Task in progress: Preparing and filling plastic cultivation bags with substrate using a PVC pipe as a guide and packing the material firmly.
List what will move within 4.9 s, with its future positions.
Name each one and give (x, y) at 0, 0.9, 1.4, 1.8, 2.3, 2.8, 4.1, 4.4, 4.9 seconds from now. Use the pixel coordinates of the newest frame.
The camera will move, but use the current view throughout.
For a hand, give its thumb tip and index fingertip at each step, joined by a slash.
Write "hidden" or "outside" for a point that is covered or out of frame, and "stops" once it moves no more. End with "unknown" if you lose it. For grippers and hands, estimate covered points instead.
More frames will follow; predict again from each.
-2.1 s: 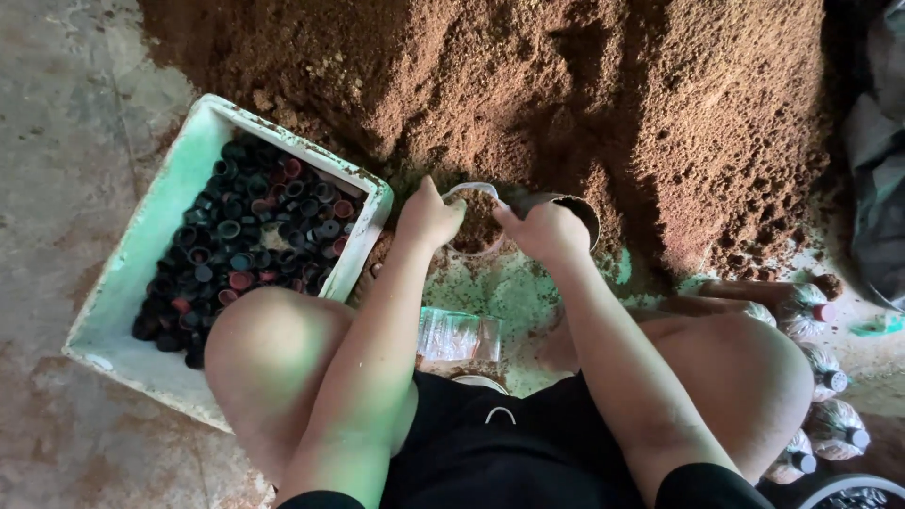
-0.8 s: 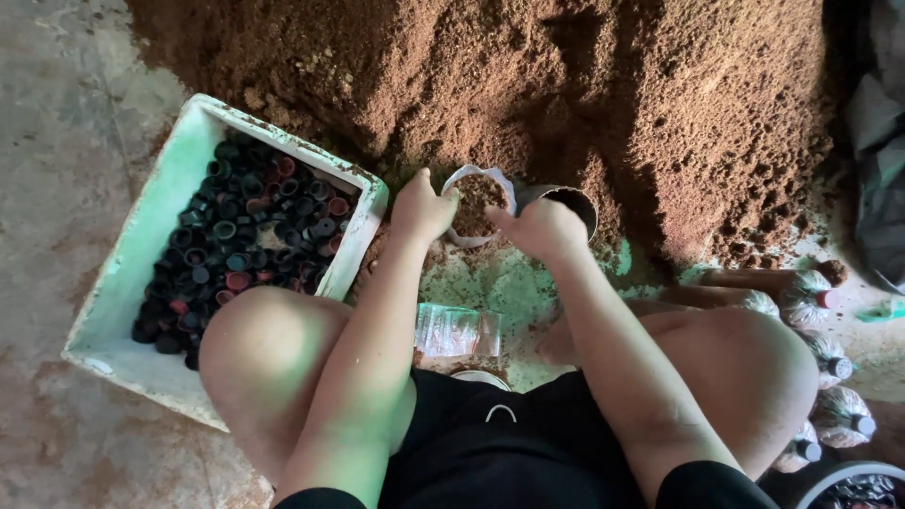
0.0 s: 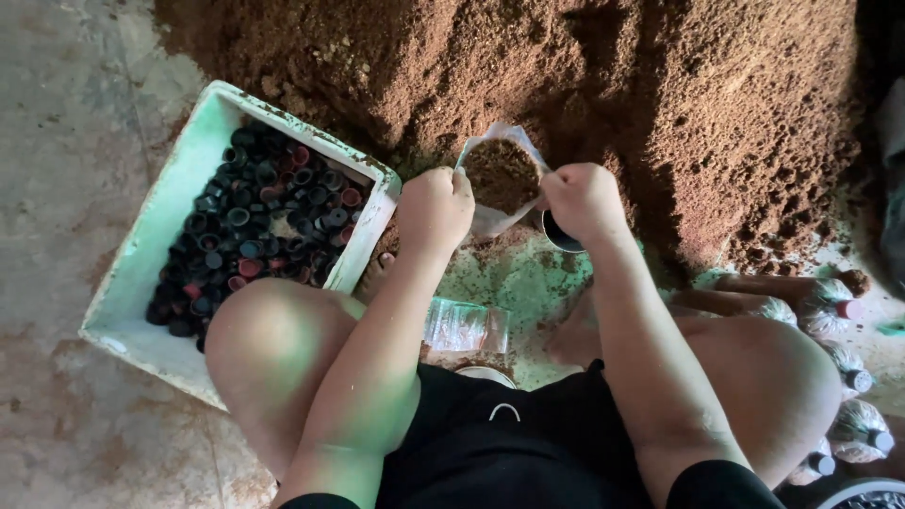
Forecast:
clear plastic bag filled with brown substrate: (501, 180) (482, 189) (494, 189) (481, 198) (490, 193) (486, 203) (479, 207) stops
left hand: (452, 170)/(460, 198) (449, 170)/(447, 189) (452, 179)/(447, 193) (456, 184)/(432, 162) (453, 169)/(452, 188) (452, 187)/(445, 191) (445, 185)/(424, 182) (453, 192)/(444, 197) (451, 208)/(443, 216)
right hand: (546, 187)/(545, 204) (510, 210)/(509, 228) (543, 194)/(548, 216) (484, 216)/(502, 258) (515, 211)/(511, 228) (537, 206)/(538, 226) (519, 195)/(539, 220) (493, 219)/(508, 241) (515, 218)/(528, 238)

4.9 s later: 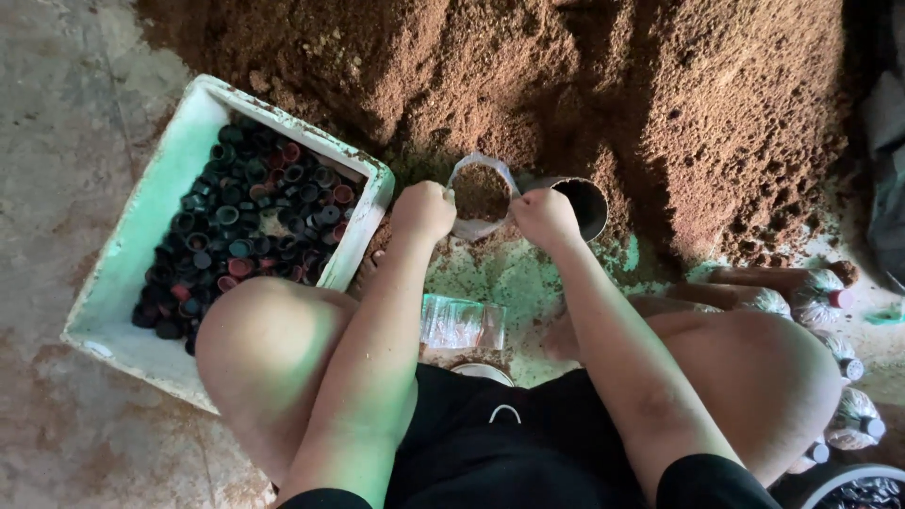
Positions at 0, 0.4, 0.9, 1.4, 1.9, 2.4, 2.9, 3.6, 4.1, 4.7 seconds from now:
clear plastic bag filled with brown substrate: (481, 195) (481, 194) (486, 201) (503, 203) (502, 209) (497, 203) (483, 198) (475, 201) (480, 196) (491, 187)
left hand: (453, 198)/(445, 206) (467, 171)/(456, 144) (448, 202)/(447, 218) (497, 240)/(500, 208) (493, 213)/(485, 217) (486, 202)/(479, 213) (470, 203)/(470, 212) (467, 198)/(469, 197) (483, 205)/(480, 161) (495, 168)/(485, 176)
right hand: (518, 209)/(530, 228) (484, 216)/(492, 245) (520, 204)/(519, 223) (533, 204)/(538, 219) (533, 204)/(537, 208) (486, 225)/(519, 169) (472, 223)/(499, 163) (474, 209)/(472, 191) (493, 186)/(487, 187) (502, 174)/(507, 182)

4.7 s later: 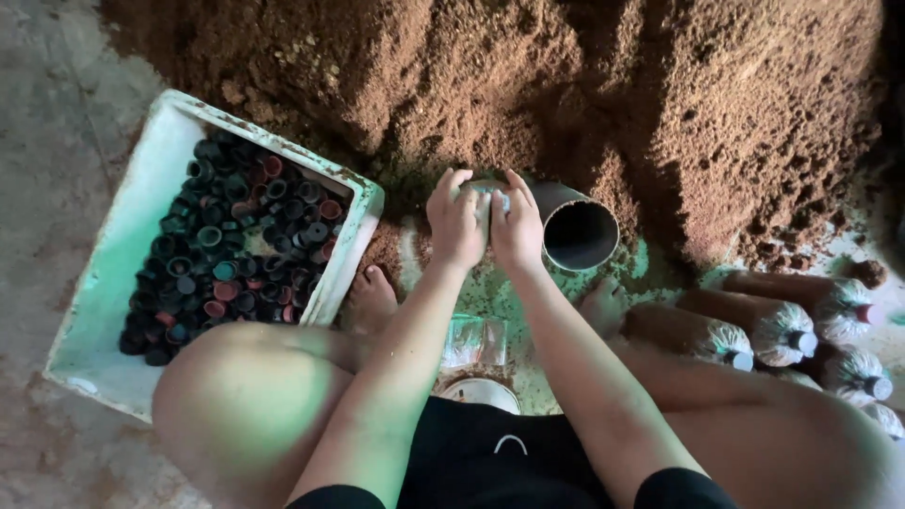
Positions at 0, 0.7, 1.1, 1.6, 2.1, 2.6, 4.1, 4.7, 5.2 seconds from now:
left hand: (487, 191)/(476, 200) (482, 178)/(476, 175) (476, 180)/(468, 179) (490, 160)/(486, 169) (459, 190)/(457, 178) (481, 193)/(476, 193) (470, 246)/(451, 191) (489, 242)/(475, 210) (495, 212)/(498, 214)
right hand: (495, 196)/(501, 202) (490, 177)/(494, 166) (480, 183)/(484, 175) (501, 162)/(500, 152) (472, 185)/(478, 171) (498, 202)/(504, 194) (499, 257)/(507, 207) (514, 193)/(514, 193) (525, 193)/(515, 199)

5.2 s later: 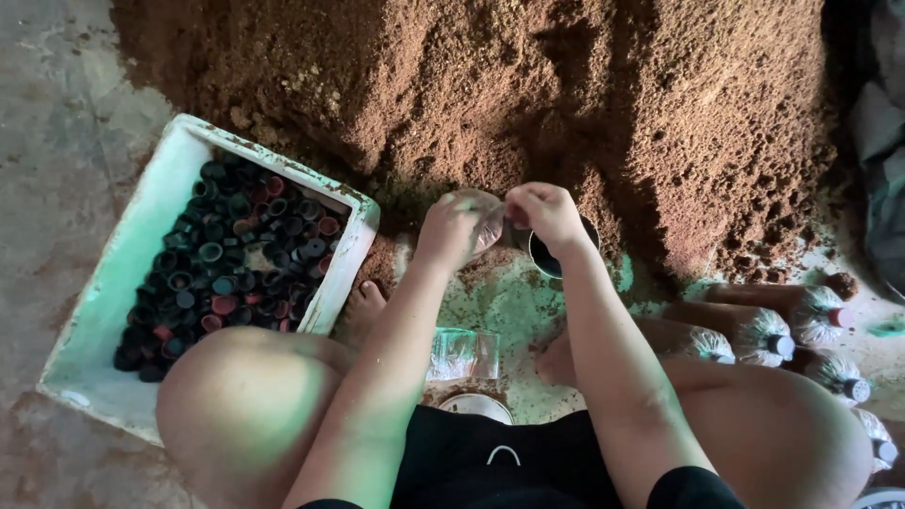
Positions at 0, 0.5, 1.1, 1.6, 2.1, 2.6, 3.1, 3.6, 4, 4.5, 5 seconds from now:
clear plastic bag filled with brown substrate: (482, 221) (467, 227) (464, 228) (461, 232) (460, 232) (457, 230) (460, 235) (449, 231) (445, 225) (454, 224) (457, 231)
left hand: (488, 214)/(491, 216) (460, 222)/(469, 218) (446, 224)/(450, 229) (451, 225)/(456, 228) (453, 221)/(465, 222) (444, 228)/(458, 209) (460, 229)/(459, 227) (418, 208)/(419, 212) (411, 203)/(423, 217) (422, 198)/(425, 220) (441, 189)/(441, 198)
right hand: (516, 195)/(507, 201) (453, 247)/(455, 191) (448, 249)/(456, 195) (447, 241)/(448, 194) (455, 239)/(452, 213) (453, 234)/(450, 206) (456, 231)/(448, 206) (448, 206)/(445, 191) (450, 197)/(448, 181) (453, 209)/(462, 198) (465, 230)/(483, 211)

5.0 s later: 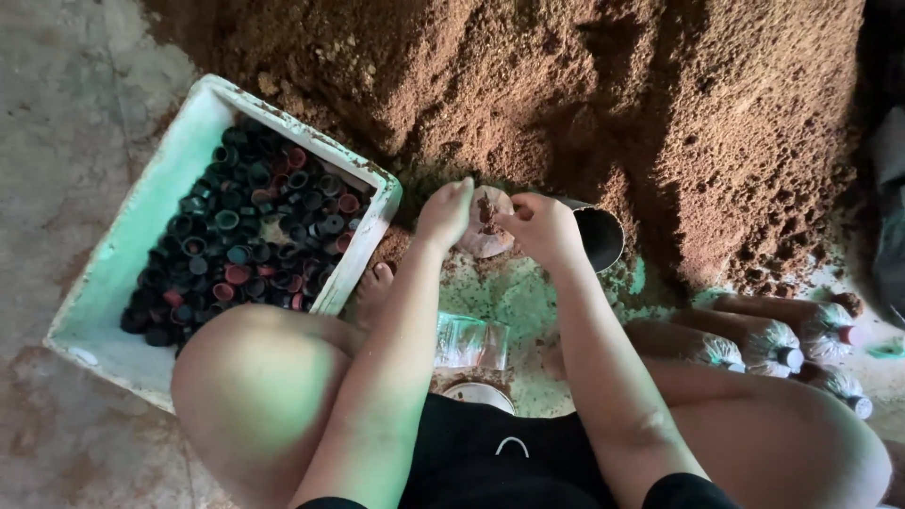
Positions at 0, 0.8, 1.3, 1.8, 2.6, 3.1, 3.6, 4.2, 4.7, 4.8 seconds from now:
clear plastic bag filled with brown substrate: (486, 222) (510, 223) (492, 220) (497, 223) (488, 227) (486, 232) (490, 214) (473, 222) (478, 229) (489, 232)
left hand: (476, 179)/(472, 188) (508, 247)/(508, 186) (486, 225)/(482, 225) (489, 222)/(490, 225) (483, 220)/(480, 228) (485, 224)/(485, 229) (444, 202)/(450, 213) (451, 193)/(456, 215) (482, 180)/(486, 189) (501, 193)/(485, 187)
right hand: (495, 222)/(513, 204) (530, 207)/(527, 199) (529, 224)/(524, 177) (474, 250)/(487, 184) (472, 244)/(472, 198) (477, 227)/(476, 201) (506, 185)/(499, 171) (479, 205)/(484, 196) (484, 230)/(496, 213) (503, 219)/(505, 215)

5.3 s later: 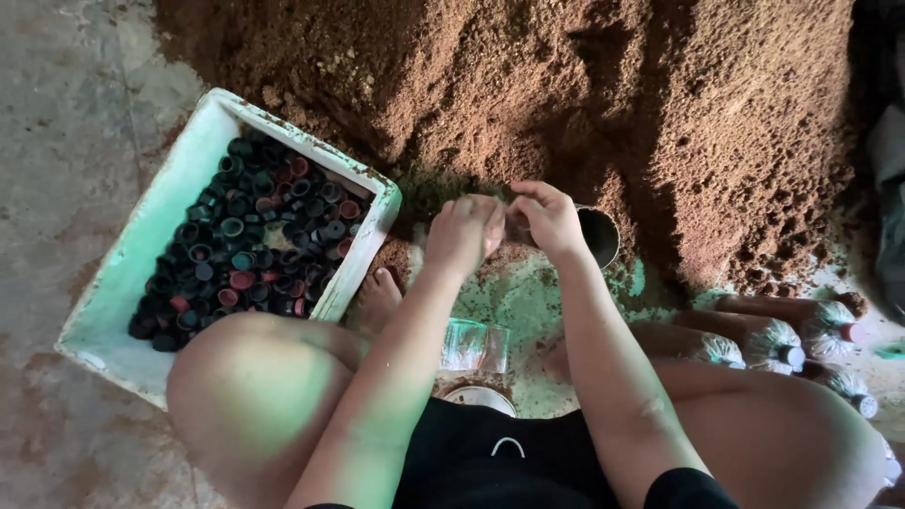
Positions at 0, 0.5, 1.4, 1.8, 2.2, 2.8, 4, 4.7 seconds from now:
clear plastic bag filled with brown substrate: (502, 222) (496, 231) (477, 244) (474, 239) (474, 236) (476, 238) (463, 217) (471, 230)
left hand: (489, 242)/(487, 209) (495, 233)/(483, 238) (477, 234)/(492, 220) (454, 230)/(450, 245) (459, 240)/(463, 253) (464, 227)/(472, 232) (436, 199)/(439, 208) (444, 196)/(446, 211)
right hand: (523, 205)/(511, 190) (484, 252)/(482, 216) (458, 240)/(464, 222) (457, 244)/(461, 207) (458, 246)/(464, 209) (456, 245)/(459, 208) (473, 192)/(468, 175) (476, 217)/(482, 207)

